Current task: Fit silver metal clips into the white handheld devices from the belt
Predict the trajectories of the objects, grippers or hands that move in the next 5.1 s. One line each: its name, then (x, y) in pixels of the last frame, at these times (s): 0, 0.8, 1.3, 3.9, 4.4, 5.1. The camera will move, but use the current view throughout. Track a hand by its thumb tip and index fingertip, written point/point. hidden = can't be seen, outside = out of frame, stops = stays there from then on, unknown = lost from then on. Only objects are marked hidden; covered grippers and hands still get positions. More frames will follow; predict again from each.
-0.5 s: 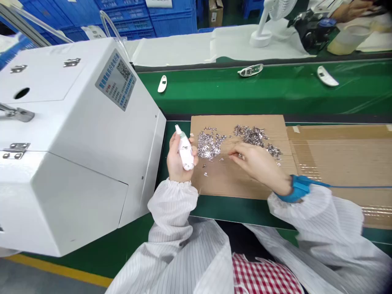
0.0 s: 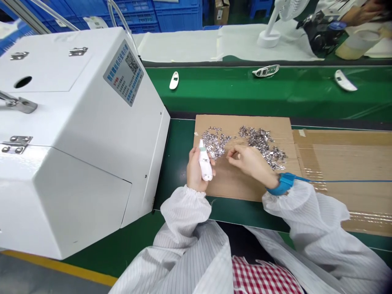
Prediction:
white handheld device: (205, 162) (225, 168) (233, 174) (226, 80) stops
white handheld device: hidden hidden hidden (164, 93) (175, 89) (226, 102)
screwdriver with cream handle: hidden hidden (265, 167) hidden hidden (283, 139)
left hand: (199, 147)/(201, 143) (219, 149)/(225, 147) (232, 157)/(235, 161) (191, 94)/(191, 94) (177, 85)/(170, 83) (225, 88)/(229, 90)
right hand: (229, 158)/(229, 160) (226, 165)/(225, 168) (359, 119)/(314, 166) (219, 155)/(218, 158) (241, 164)/(239, 167) (259, 128)/(255, 130)

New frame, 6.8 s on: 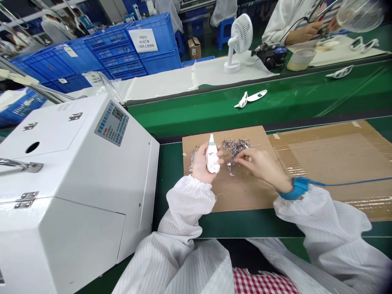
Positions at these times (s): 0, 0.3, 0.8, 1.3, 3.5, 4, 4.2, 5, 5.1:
white handheld device: (212, 155) (226, 157) (226, 157) (226, 163) hidden (201, 109) (266, 100) stops
screwdriver with cream handle: (249, 154) (250, 157) (259, 163) (272, 173) (280, 171) (276, 167) (275, 166) (270, 161) (270, 160)
left hand: (209, 143)/(214, 142) (219, 144)/(224, 144) (219, 144)/(224, 142) (220, 149)/(226, 149) unknown
right hand: (236, 159)/(236, 162) (231, 150)/(232, 153) (232, 154)/(233, 157) (272, 133)/(270, 148) (269, 137)/(274, 151) (233, 168)/(231, 167) (236, 170)/(237, 171) (250, 155)/(247, 153) (250, 154)/(247, 152)

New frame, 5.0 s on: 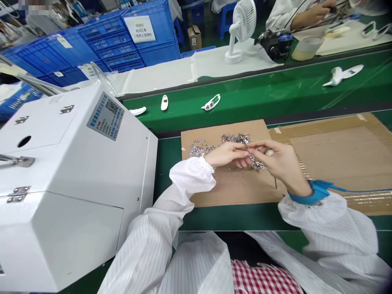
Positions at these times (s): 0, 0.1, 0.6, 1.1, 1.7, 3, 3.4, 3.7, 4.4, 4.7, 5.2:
white handheld device: (138, 111) (138, 111) (138, 111) (138, 111) (138, 111) (138, 111) (138, 111) (138, 111) (204, 75) (214, 53) hidden
screwdriver with cream handle: (270, 156) (270, 155) (268, 157) (266, 161) (270, 165) (265, 168) (278, 168) (283, 167) (298, 162) (276, 139) (249, 144)
left hand: (251, 154)/(254, 159) (250, 154)/(253, 158) (243, 153)/(243, 160) (238, 169)/(238, 169) (240, 165)/(239, 165) (236, 161)/(238, 164) (235, 160)/(238, 164) (206, 116)/(206, 117) (203, 85)/(199, 85) (219, 100)/(215, 97) (218, 124)/(219, 124)
right hand: (249, 150)/(246, 147) (249, 149)/(247, 146) (244, 151)/(244, 150) (247, 157)/(248, 159) (250, 161)/(252, 162) (246, 166)/(248, 167) (256, 166)/(259, 167) (279, 157)/(283, 160) (275, 158)/(275, 161) (249, 133)/(251, 137) (226, 144)/(225, 144)

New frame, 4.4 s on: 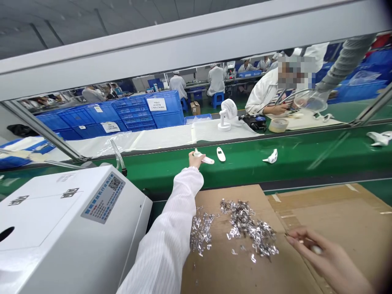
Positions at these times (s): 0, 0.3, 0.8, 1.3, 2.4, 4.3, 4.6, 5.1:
white handheld device: (204, 158) (212, 196) (211, 280) (211, 278) outside outside outside outside
screwdriver with cream handle: (316, 249) (281, 226) (253, 232) hidden hidden (269, 283) (234, 290) (231, 286)
left hand: (203, 151)/(200, 150) (217, 172)/(214, 168) (218, 202)/(219, 197) (214, 202)/(216, 202) (205, 241)/(204, 237) (226, 249)/(231, 250) (227, 250)/(232, 250) (227, 250)/(232, 253)
right hand: (288, 241)/(288, 242) (251, 215)/(253, 217) (228, 228)/(227, 226) (227, 240)/(222, 234) (215, 248)/(214, 252) (310, 243)/(297, 271) (249, 238)/(250, 270) (251, 241)/(226, 252)

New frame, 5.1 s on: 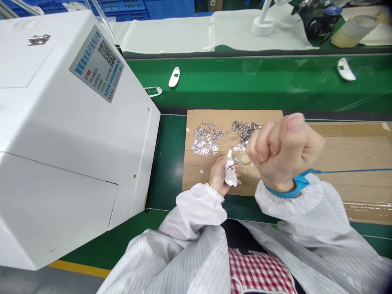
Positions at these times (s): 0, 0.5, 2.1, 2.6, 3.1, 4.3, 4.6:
white handheld device: (230, 169) (231, 173) (272, 50) stops
white handheld device: (153, 91) (153, 91) hidden hidden (239, 123) (232, 144) (240, 149)
screwdriver with cream handle: (245, 159) (253, 159) hidden (267, 153) (262, 132) hidden hidden
right hand: (294, 117)/(243, 140) (304, 105)/(268, 146) (237, 157)/(234, 161) (251, 150)/(246, 154) (238, 125)/(238, 129) (246, 155)/(242, 157) (247, 146)/(245, 149)

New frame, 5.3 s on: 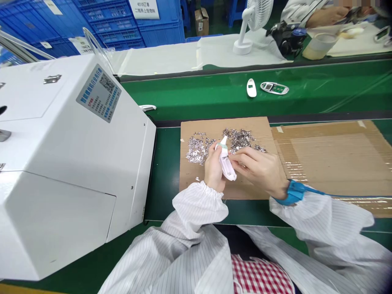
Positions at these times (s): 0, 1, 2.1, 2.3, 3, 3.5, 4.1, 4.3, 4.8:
white handheld device: (226, 159) (225, 168) (221, 165) (222, 165) (221, 155) (179, 88) (187, 82) stops
white handheld device: (148, 108) (148, 108) (148, 108) (148, 108) (148, 108) (148, 108) (214, 87) (210, 71) (229, 112)
screwdriver with cream handle: hidden (255, 156) (238, 157) (236, 158) (247, 151) (250, 145) (252, 139) (253, 138) (266, 146)
left hand: (221, 146)/(221, 140) (221, 157)/(223, 153) (220, 157)/(223, 154) (221, 158)/(223, 154) (218, 150)/(222, 148) (188, 76)/(186, 79) (204, 108)/(209, 109) (205, 88)/(208, 86) (220, 113)/(229, 110)
right hand: (231, 159)/(231, 162) (316, 106)/(292, 149) (270, 125)/(261, 159) (272, 123)/(261, 159) (296, 108)/(281, 145) (221, 141)/(221, 142) (229, 139)/(225, 141) (236, 134)/(234, 134) (240, 135)/(240, 133)

